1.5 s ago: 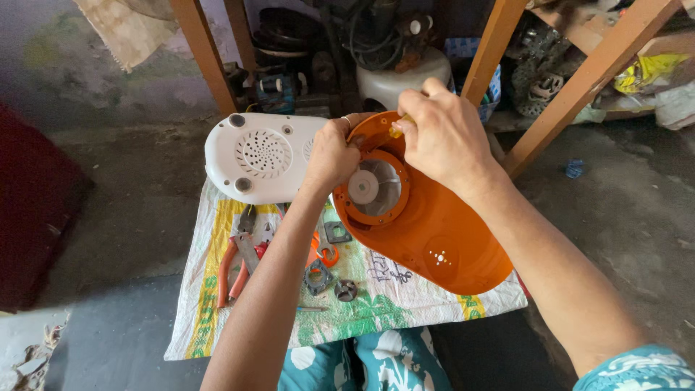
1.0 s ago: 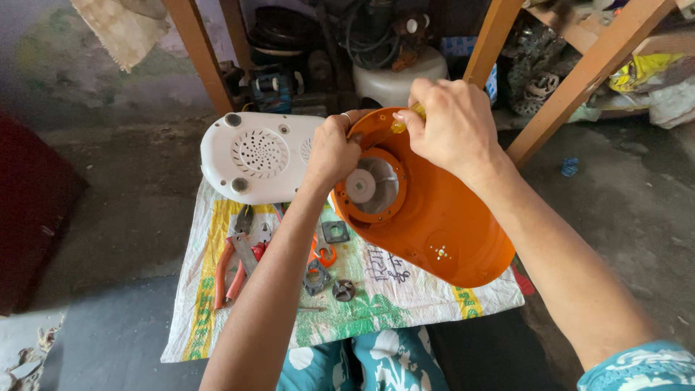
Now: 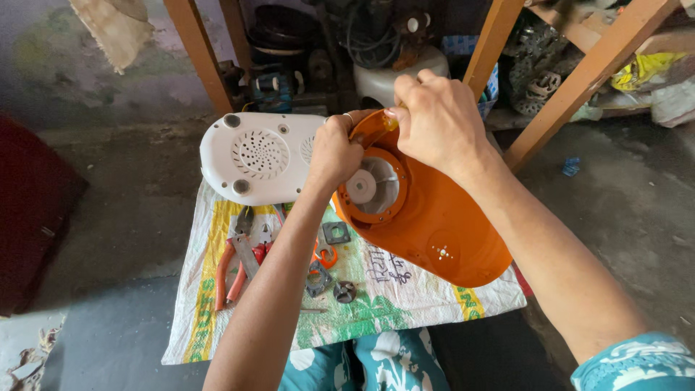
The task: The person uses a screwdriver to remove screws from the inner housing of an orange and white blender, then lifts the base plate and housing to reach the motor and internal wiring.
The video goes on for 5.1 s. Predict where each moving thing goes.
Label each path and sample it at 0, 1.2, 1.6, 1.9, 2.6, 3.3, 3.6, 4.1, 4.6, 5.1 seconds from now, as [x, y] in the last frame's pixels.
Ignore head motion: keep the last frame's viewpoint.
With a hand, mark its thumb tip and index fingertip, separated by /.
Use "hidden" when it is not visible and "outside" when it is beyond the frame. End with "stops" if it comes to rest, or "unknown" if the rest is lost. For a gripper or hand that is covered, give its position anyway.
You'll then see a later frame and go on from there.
left hand: [356, 139]/[372, 110] [352, 136]/[366, 107] [351, 143]/[366, 108] [354, 147]/[366, 112] [350, 139]/[361, 109] [348, 139]/[362, 108] [345, 138]/[358, 108] [346, 143]/[362, 111] [346, 139]/[358, 109] [352, 140]/[364, 111]
right hand: [394, 110]/[406, 103] [401, 106]/[425, 107] [394, 119]/[396, 118] [398, 126]/[393, 119] [416, 129]/[413, 122] [387, 105]/[400, 95] [385, 102]/[405, 99] [390, 105]/[396, 97] [391, 94]/[418, 96] [387, 114]/[391, 111]

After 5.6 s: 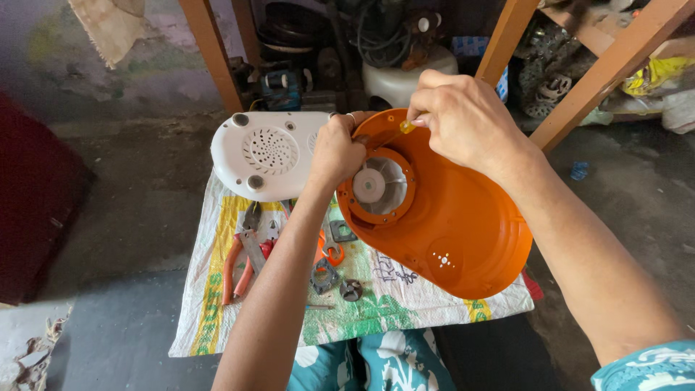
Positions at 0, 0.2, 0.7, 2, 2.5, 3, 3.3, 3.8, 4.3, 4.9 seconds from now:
yellow screwdriver: [407, 126] [407, 127] [404, 128] [397, 175] [396, 181] [394, 182] [394, 183] [392, 183] [393, 183] [386, 173]
right hand: [425, 120]/[420, 120] [422, 124]/[419, 121] [414, 125]/[417, 120] [406, 181]/[407, 171] [406, 187]/[409, 178] [404, 189]/[407, 177] [403, 191]/[407, 180] [402, 190]/[405, 180] [402, 191]/[406, 182] [386, 177]/[401, 168]

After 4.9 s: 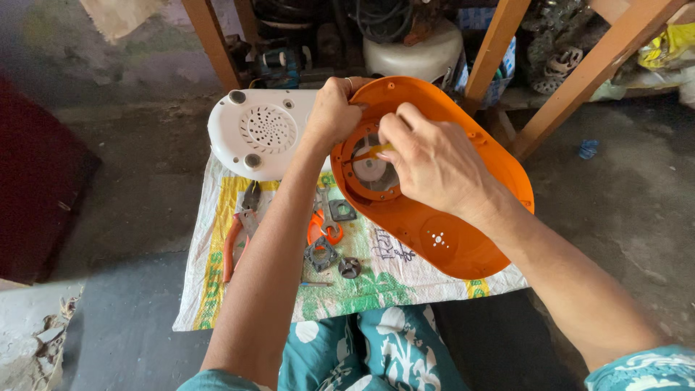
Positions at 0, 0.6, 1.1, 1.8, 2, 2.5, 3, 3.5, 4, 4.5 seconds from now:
yellow screwdriver: [378, 150] [379, 151] [380, 150] [382, 162] [381, 165] [377, 163] [376, 161] [378, 160] [380, 166] [380, 179]
right hand: [379, 154]/[394, 144] [377, 136]/[404, 126] [371, 157]/[393, 140] [398, 164]/[395, 158] [397, 165]/[392, 160] [395, 169]/[389, 165] [396, 163]/[387, 165] [404, 164]/[391, 165] [405, 174]/[392, 177] [406, 193]/[393, 191]

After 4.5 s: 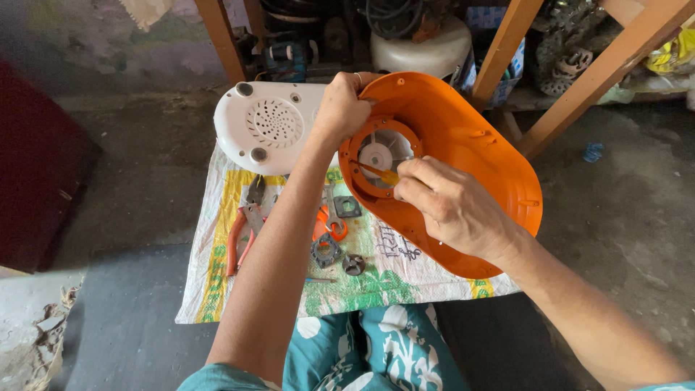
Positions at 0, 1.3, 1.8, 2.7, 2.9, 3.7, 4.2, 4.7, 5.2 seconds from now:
yellow screwdriver: [389, 177] [374, 164] [380, 155] [386, 155] [390, 150] [388, 156] [383, 160] [400, 151] [399, 162]
right hand: [414, 192]/[401, 190] [381, 169]/[390, 159] [378, 162]/[391, 139] [386, 144]/[418, 148] [385, 154]/[405, 131] [378, 153]/[404, 153] [381, 161]/[397, 156] [403, 154]/[412, 143] [414, 172]/[413, 157]

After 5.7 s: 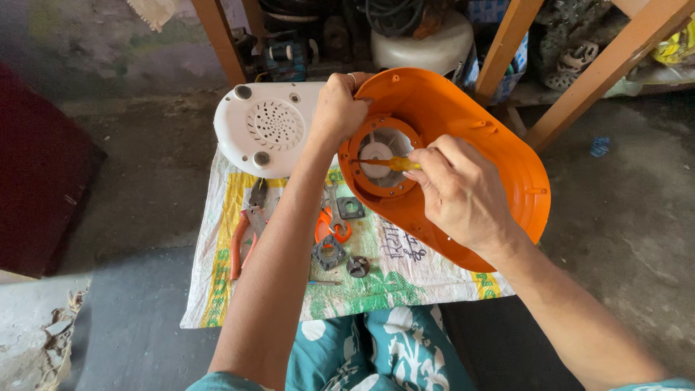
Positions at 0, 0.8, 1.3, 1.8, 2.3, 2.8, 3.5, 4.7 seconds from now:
orange and white blender housing: [443, 169] [442, 170] [442, 171] [445, 169] [444, 169] [443, 171] [444, 169] [379, 230]
yellow screwdriver: [399, 164] [383, 161] [380, 151] [382, 150] [386, 163] [382, 159] [396, 155] hidden
left hand: [366, 102]/[375, 76] [366, 103]/[375, 79] [365, 104]/[375, 79] [367, 103]/[373, 79] [368, 102]/[374, 77] [365, 105]/[374, 81] [364, 109]/[372, 84] [280, 200]/[283, 181]
right hand: [408, 172]/[414, 161] [403, 167]/[400, 158] [383, 155]/[404, 150] [382, 136]/[412, 136] [414, 168]/[399, 166] [399, 161]/[386, 162] [396, 158]/[410, 151] [481, 210]/[464, 195]

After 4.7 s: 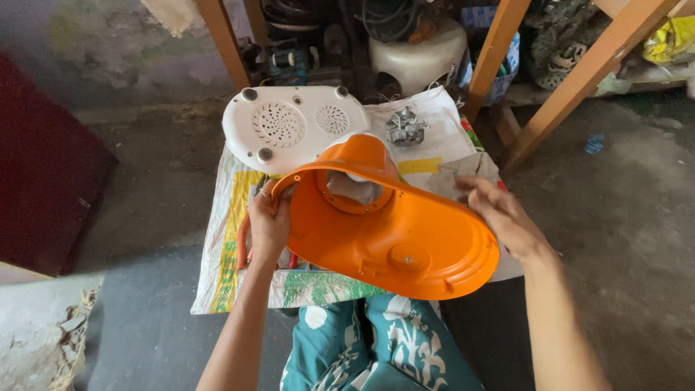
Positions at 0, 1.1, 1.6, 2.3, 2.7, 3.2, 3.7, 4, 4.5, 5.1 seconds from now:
orange and white blender housing: [380, 219] [389, 179] [402, 175] [401, 185] [411, 181] [438, 202] [430, 187] [438, 183] [443, 189] [461, 180]
white vented base plate: [295, 127] [295, 127] [295, 127] [295, 127] [295, 127] [295, 127] [295, 127] [295, 127] [315, 123] [312, 125]
left hand: [289, 193]/[292, 176] [307, 186]/[319, 178] [295, 186]/[285, 189] [299, 188]/[327, 180] [288, 199]/[316, 186] [365, 256]/[344, 182] [354, 223]/[346, 181] [302, 179]/[290, 187] [289, 152]/[289, 149] [302, 148]/[291, 144]
right hand: [472, 198]/[459, 186] [487, 167]/[471, 152] [490, 166]/[516, 146] [465, 214]/[471, 209] [454, 234]/[466, 192] [494, 200]/[485, 170] [462, 206]/[458, 182] [462, 213]/[465, 185] [469, 210]/[465, 190] [494, 214]/[495, 188]

